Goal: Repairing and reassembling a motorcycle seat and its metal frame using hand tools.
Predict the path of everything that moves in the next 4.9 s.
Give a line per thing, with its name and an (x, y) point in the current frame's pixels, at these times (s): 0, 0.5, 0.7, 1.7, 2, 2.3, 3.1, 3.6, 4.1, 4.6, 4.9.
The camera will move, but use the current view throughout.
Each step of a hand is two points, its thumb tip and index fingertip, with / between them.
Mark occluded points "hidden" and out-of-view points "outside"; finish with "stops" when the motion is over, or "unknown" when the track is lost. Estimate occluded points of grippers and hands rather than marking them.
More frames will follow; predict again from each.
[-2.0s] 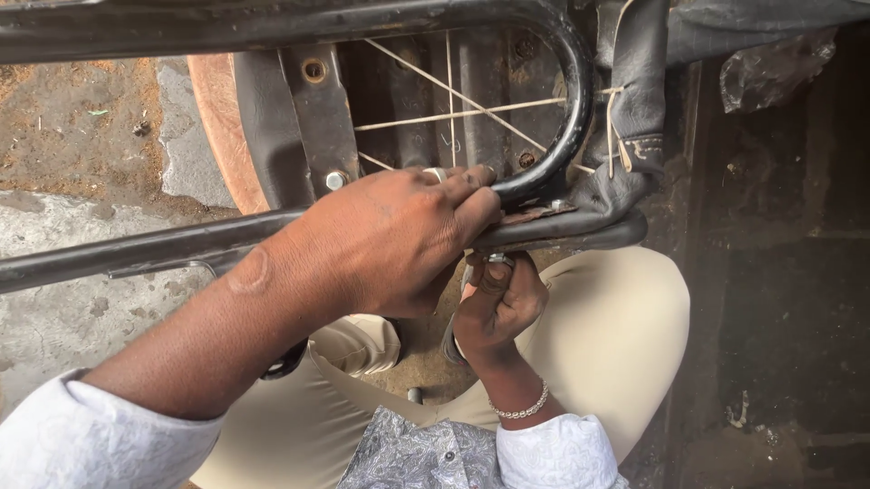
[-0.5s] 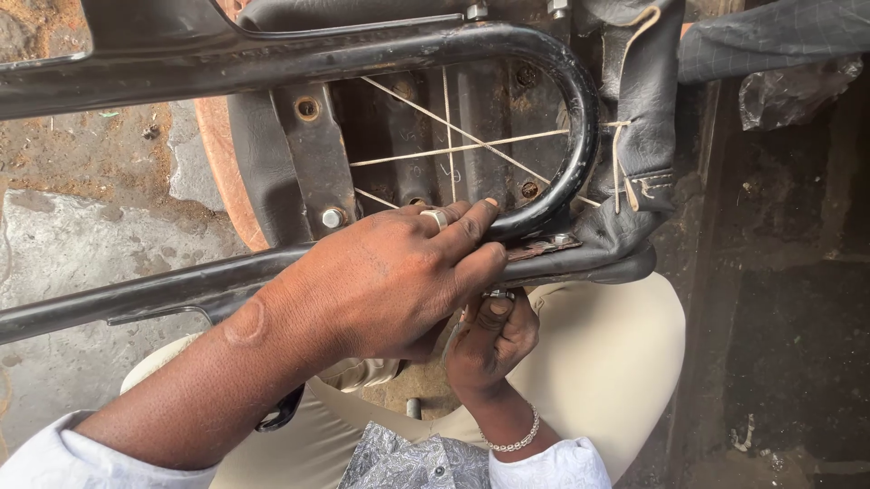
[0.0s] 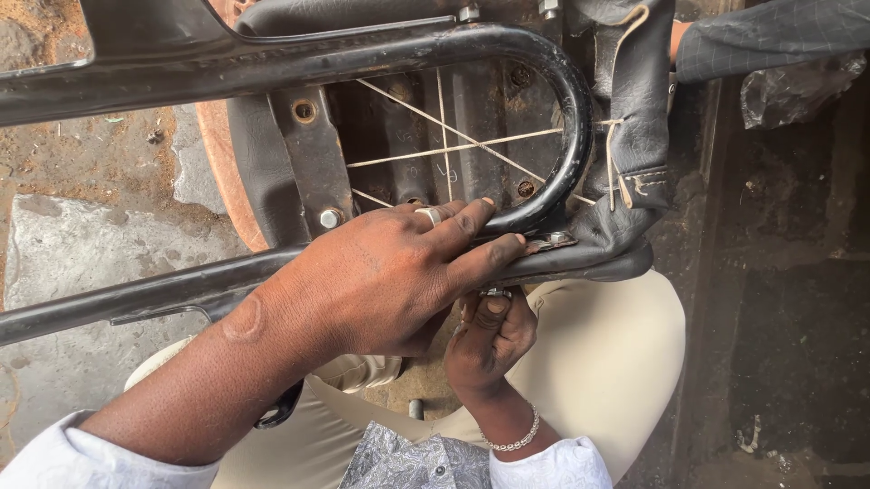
silver open-ended wrench: (495, 293) (486, 288) (481, 292) (627, 359) (474, 232) (476, 232) (517, 240) (538, 222) (593, 249) (629, 235) (610, 277)
small silver bolt: (493, 289) (479, 293) (473, 298) (455, 289) stops
left hand: (432, 337)/(510, 233) (440, 311)/(498, 223) (439, 308)/(485, 219) (339, 282)/(367, 229) (328, 259)/(369, 229) (339, 269)/(366, 243) (351, 279)/(384, 252) (386, 240)/(428, 196) (474, 239)/(495, 227) (475, 259)/(487, 234) (448, 286)/(470, 252)
right hand: (497, 295)/(470, 281) (486, 294)/(463, 278) (483, 294)/(460, 273) (758, 457)/(729, 342) (482, 239)/(495, 194) (484, 255)/(494, 209) (537, 267)/(545, 222) (565, 239)/(560, 198) (582, 256)/(581, 228) (747, 220)/(690, 208) (680, 266)/(643, 249)

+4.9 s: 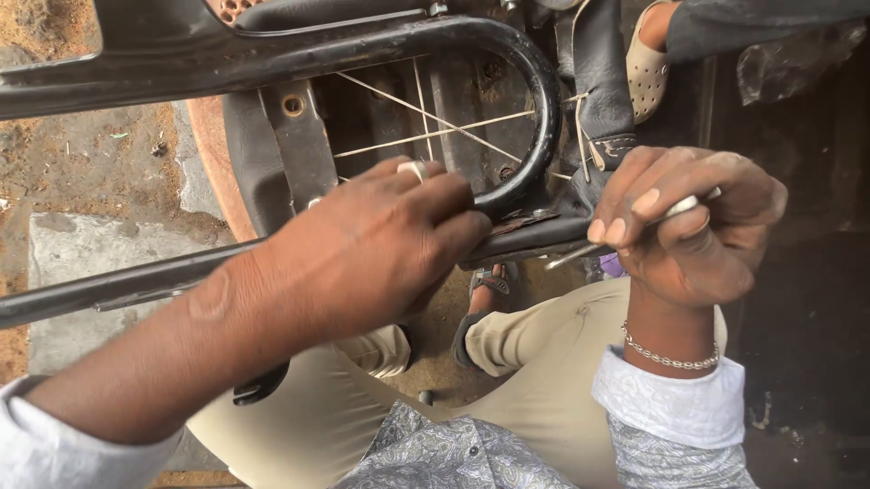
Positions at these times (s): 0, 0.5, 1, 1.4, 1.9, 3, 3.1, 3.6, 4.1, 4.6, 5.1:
silver open-ended wrench: (628, 231) (649, 254) (650, 243) (641, 240) (554, 274) (457, 260) (456, 252) (465, 250) (469, 244) stops
small silver bolt: (465, 260) (465, 260) (465, 260) (465, 260) (465, 260) (451, 255) (452, 250) (461, 246) (469, 242) stops
left hand: (455, 260)/(476, 223) (498, 295)/(478, 238) (466, 262)/(459, 227) (430, 274)/(483, 212) (412, 301)/(466, 230) (392, 256)/(425, 210) (391, 254)/(425, 208) (428, 243)/(426, 195) (416, 259)/(453, 185) (414, 270)/(451, 184) (413, 279)/(453, 185)
right hand: (704, 209)/(660, 198) (690, 252)/(652, 242) (684, 239)/(645, 230) (683, 235)/(637, 224) (578, 306)/(561, 269) (455, 262)/(460, 252) (458, 253)/(463, 246) (457, 249)/(457, 245) (468, 246)/(448, 252) (476, 247)/(446, 253) (482, 241)/(450, 254)

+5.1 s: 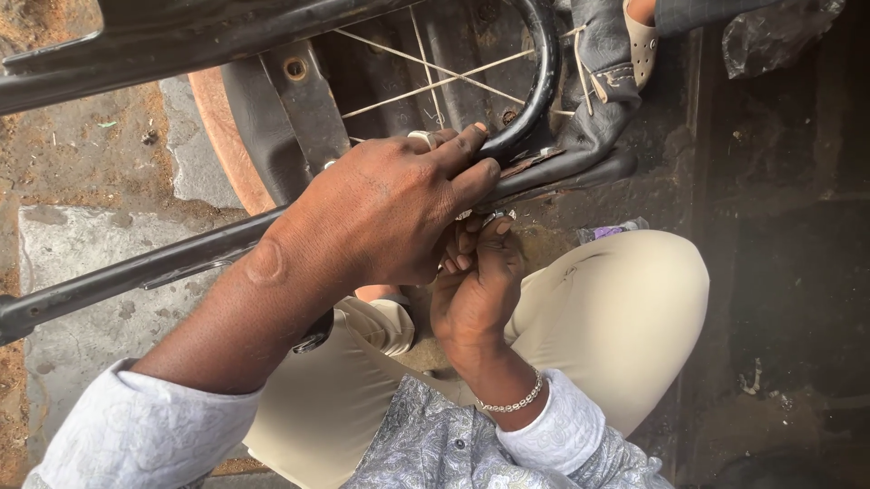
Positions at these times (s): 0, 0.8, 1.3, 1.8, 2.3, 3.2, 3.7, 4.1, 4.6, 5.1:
silver open-ended wrench: (495, 220) (522, 284) (545, 181) (579, 159) (565, 172) (669, 160) (659, 183) (631, 188) hidden hidden
small silver bolt: (498, 215) (528, 242) (528, 242) (528, 242) (528, 242) (528, 242) (528, 242) (528, 242) (563, 234) hidden
small silver nut: hidden hidden hidden hidden hidden (555, 186) (536, 197) hidden hidden hidden
left hand: (441, 256)/(482, 162) (434, 232)/(479, 151) (440, 244)/(465, 163) (441, 226)/(464, 157) (492, 200)/(512, 156) (528, 213)/(537, 180) (511, 216)/(518, 196) (518, 231)/(518, 187) (538, 213)/(530, 182) (542, 182)/(534, 173)
right hand: (507, 218)/(475, 232) (559, 264)/(534, 264) (546, 181)/(540, 157) (609, 162)/(600, 139) (568, 181)/(563, 163) (743, 124)/(700, 144) (676, 128)/(648, 142) (617, 165)/(612, 168) (553, 215)/(585, 150) (572, 230)/(578, 224)

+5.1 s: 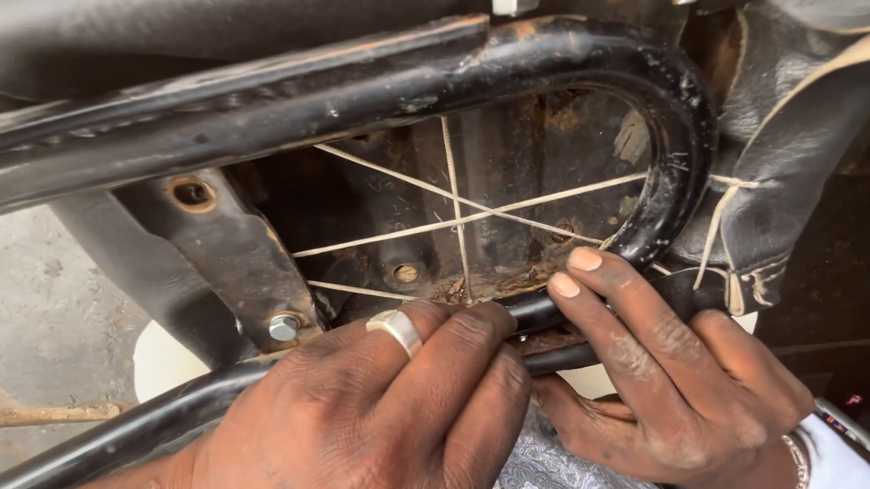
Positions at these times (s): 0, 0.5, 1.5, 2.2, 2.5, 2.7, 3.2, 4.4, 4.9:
silver open-ended wrench: hidden hidden (766, 365) (766, 354) (778, 377) (784, 392) (765, 382) hidden hidden
left hand: (479, 369)/(470, 352) (461, 389)/(494, 331) (487, 388)/(505, 322) (492, 378)/(495, 328) (484, 395)/(501, 334) (466, 402)/(488, 339) (445, 424)/(481, 332) (401, 419)/(466, 334) (419, 422)/(489, 331)
right hand: (547, 362)/(558, 351) (518, 333)/(551, 260) (516, 328)/(547, 260) (507, 337)/(541, 279) (501, 356)/(529, 316) (498, 366)/(521, 325) (489, 375)/(514, 330) (490, 380)/(513, 323) (499, 376)/(523, 325)

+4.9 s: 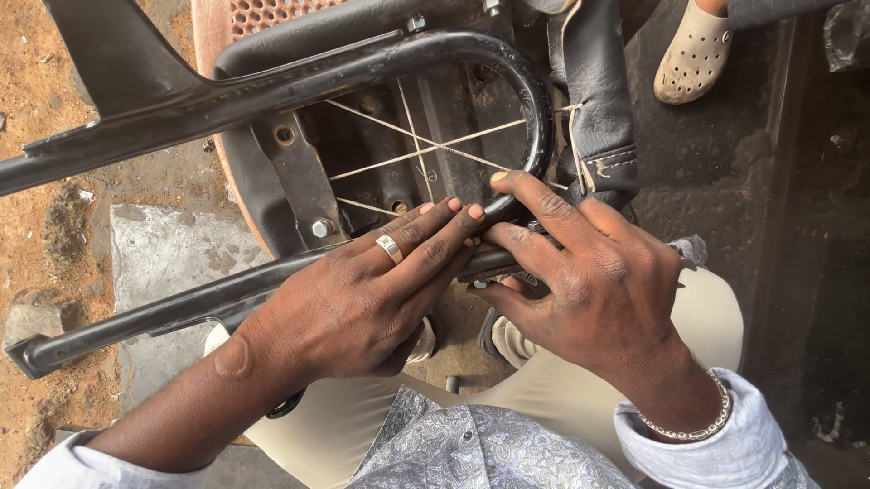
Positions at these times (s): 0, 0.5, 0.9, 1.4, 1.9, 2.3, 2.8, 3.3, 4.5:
small silver bolt: (480, 284) (480, 286) (480, 286) (479, 288) (478, 287) (478, 288) (479, 288) (477, 288) (440, 289)
left hand: (424, 317)/(474, 235) (424, 321)/(472, 240) (425, 334)/(479, 243) (421, 332)/(473, 241) (419, 335)/(469, 242) (419, 328)/(470, 240) (420, 336)/(467, 241) (419, 337)/(467, 242) (409, 298)/(431, 243)
right hand: (488, 284)/(502, 235) (481, 286)/(499, 236) (483, 287)/(498, 234) (485, 285)/(500, 238) (487, 279)/(501, 235) (482, 285)/(495, 237) (482, 285)/(496, 234) (480, 282)/(498, 236) (479, 295)/(480, 297)

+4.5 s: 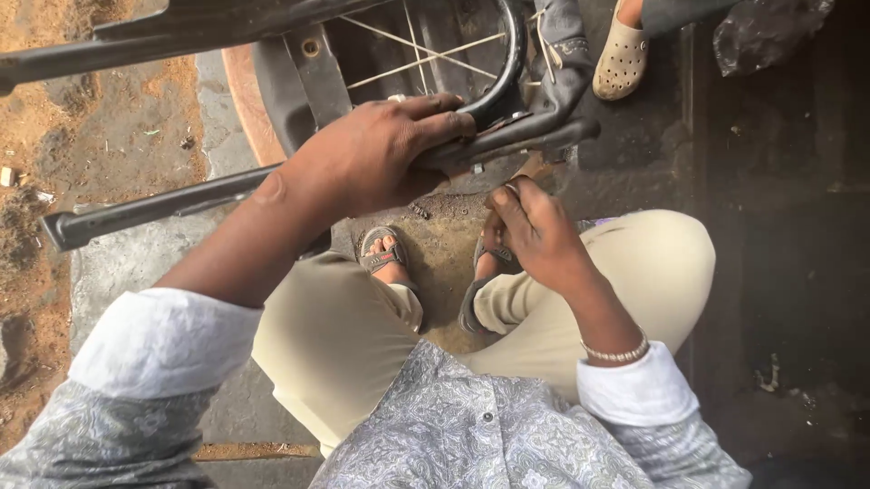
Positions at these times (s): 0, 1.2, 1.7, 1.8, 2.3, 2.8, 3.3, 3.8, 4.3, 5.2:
silver open-ended wrench: (508, 197) (453, 196) (464, 224) (499, 190) (638, 27) (566, 90) (620, 57) (544, 83) (538, 84) (545, 81)
small silver bolt: (477, 168) (477, 158) (486, 146) (486, 146) (486, 146) (486, 146) hidden hidden hidden hidden
left hand: (447, 181)/(474, 123) (452, 171)/(474, 108) (447, 165)/(476, 87) (441, 164)/(474, 78) (448, 163)/(471, 85) (477, 152)/(486, 74) (486, 161)/(483, 77) (479, 168)/(470, 96) (483, 169)/(473, 93) (484, 169)/(477, 94)
right hand: (496, 199)/(491, 210) (489, 165)/(463, 180) (490, 188)/(469, 188) (500, 200)/(488, 171) (633, 20)/(639, 22) (570, 81)/(588, 77) (610, 56)/(630, 24) (538, 100)/(540, 69) (511, 104)/(522, 77) (544, 79)/(541, 69)

